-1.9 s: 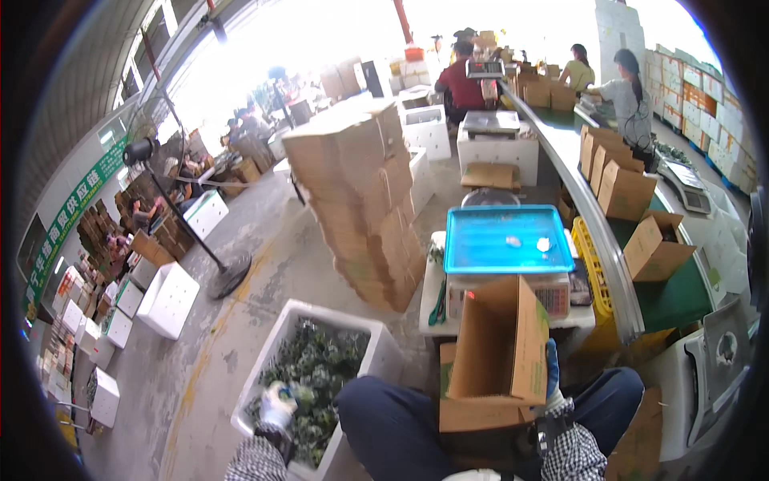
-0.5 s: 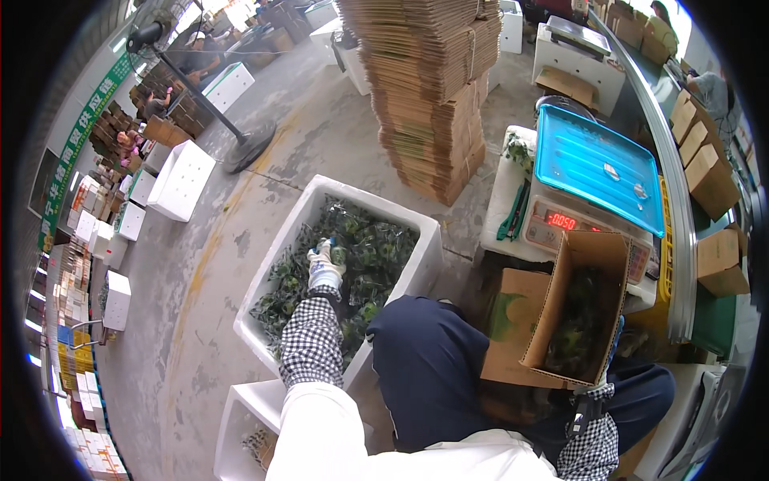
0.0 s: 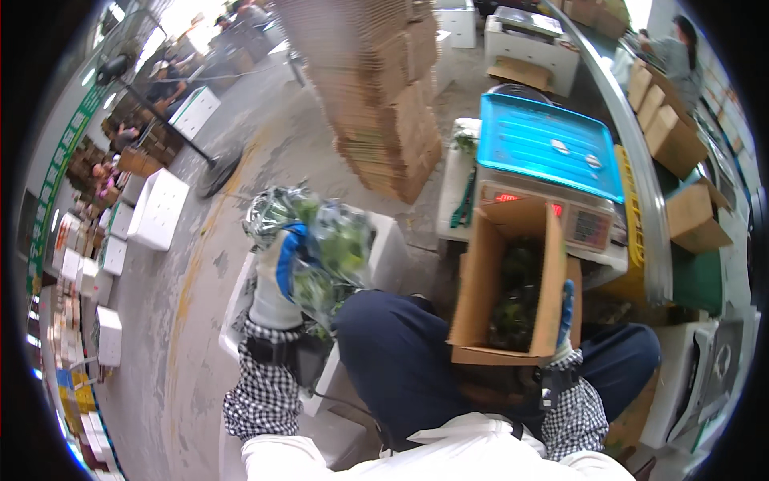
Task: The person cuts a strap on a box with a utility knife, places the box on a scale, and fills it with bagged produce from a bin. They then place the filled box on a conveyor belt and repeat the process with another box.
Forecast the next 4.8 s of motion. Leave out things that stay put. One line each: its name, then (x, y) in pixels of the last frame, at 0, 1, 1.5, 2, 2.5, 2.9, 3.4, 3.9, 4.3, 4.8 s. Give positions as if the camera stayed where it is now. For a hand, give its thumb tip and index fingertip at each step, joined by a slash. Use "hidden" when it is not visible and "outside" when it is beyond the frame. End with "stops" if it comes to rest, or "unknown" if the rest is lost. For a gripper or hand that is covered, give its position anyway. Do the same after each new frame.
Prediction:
brown cardboard box with green print: (509, 283) (552, 187) (558, 119) stops
green fruit in clear bag: hidden hidden hidden hidden hidden hidden hidden hidden (315, 272) (605, 67)
left hand: (312, 243)/(308, 235) (505, 242)/(537, 242) (488, 110)/(488, 113) (463, 80)/(466, 99) (461, 94)/(464, 112) (340, 91)/(364, 96) (252, 245)/(266, 243) (353, 296)/(336, 278) (304, 271)/(320, 268) (375, 189)/(403, 179)
right hand: (571, 288)/(543, 279) (612, 235)/(574, 202) (605, 148)/(589, 139) (626, 136)/(611, 140) (635, 123)/(631, 116) (602, 86)/(598, 83) (591, 54)/(587, 49) (360, 208)/(357, 200) (381, 246)/(372, 222) (591, 98)/(612, 71)

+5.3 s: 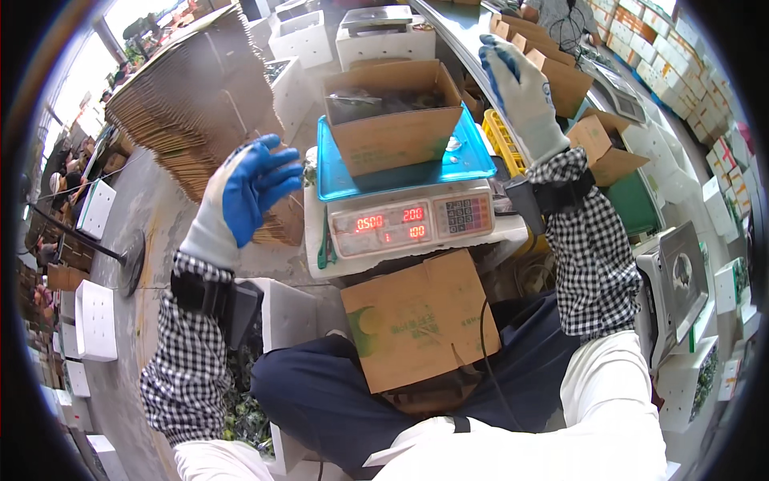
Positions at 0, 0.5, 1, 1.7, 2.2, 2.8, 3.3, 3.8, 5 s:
brown cardboard box with green print: (393, 118) (393, 124) (427, 107) (617, 190) (613, 184) (576, 134) (589, 135) stops
brown cardboard box with green print: (421, 321) (421, 321) (421, 321) (421, 321) (421, 321) (421, 321) (419, 319) (430, 367) (440, 378)
brown cardboard box with green print: (607, 147) (607, 147) (607, 147) (607, 147) (607, 147) (560, 103) stops
left hand: (256, 147)/(275, 139) (362, 116)/(345, 97) (371, 111)/(388, 118) (593, 191)/(583, 185) (595, 204)/(583, 181) (438, 188)/(448, 193) (361, 299)/(356, 295) (301, 304)/(333, 294) (366, 305)/(365, 280)
right hand: (485, 55)/(482, 56) (437, 98)/(425, 98) (473, 98)/(450, 110) (664, 205)/(647, 200) (630, 217)/(623, 210) (564, 153)/(570, 151) (446, 266)/(471, 258) (486, 241)/(493, 235) (468, 311)/(454, 269)

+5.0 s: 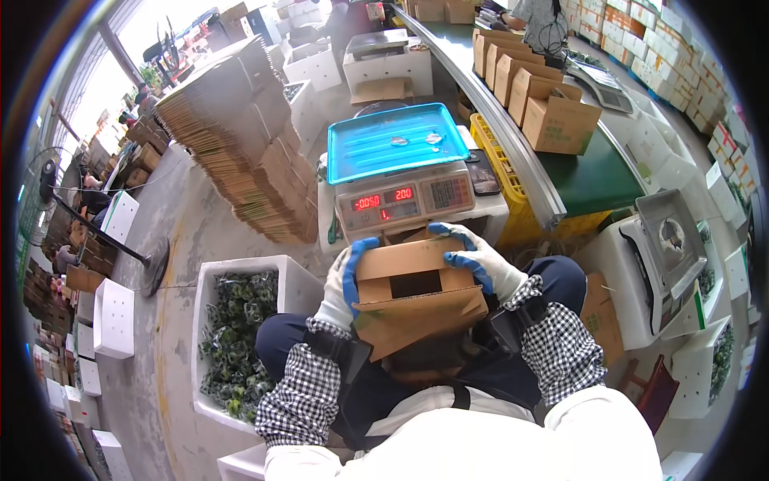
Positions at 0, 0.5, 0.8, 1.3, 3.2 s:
brown cardboard box with green print: (416, 295) (421, 290) (417, 289) (407, 293) (398, 272)
left hand: (365, 257)/(365, 240) (341, 275)/(320, 224) (393, 267)/(365, 219) (386, 270)/(347, 240) (246, 387)/(238, 379)
right hand: (449, 261)/(436, 229) (454, 256)/(446, 217) (454, 240)/(441, 217) (409, 298)/(394, 234) (461, 237)/(440, 238)

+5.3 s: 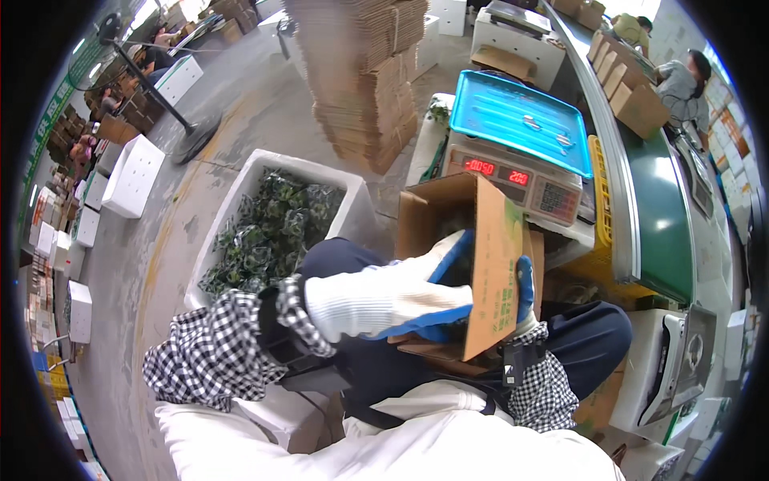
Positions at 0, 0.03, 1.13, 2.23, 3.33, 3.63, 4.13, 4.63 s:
brown cardboard box with green print: (463, 265) (469, 266) (478, 255) (535, 102) (552, 95) stops
green fruit in clear bag: hidden hidden hidden hidden hidden hidden (258, 244) (598, 52)
left hand: (467, 293)/(481, 246) (465, 277)/(477, 244) (356, 240)/(350, 178) (473, 91)/(471, 96) (249, 236)/(245, 236) (290, 283)/(282, 276) (244, 235)/(245, 234) (440, 146)/(442, 139)
right hand: (527, 259)/(489, 249) (526, 260)/(488, 249) (537, 258)/(500, 247) (578, 146)/(574, 131) (490, 302)/(485, 248) (488, 279)/(489, 236) (432, 244)/(421, 202) (594, 78)/(598, 60)

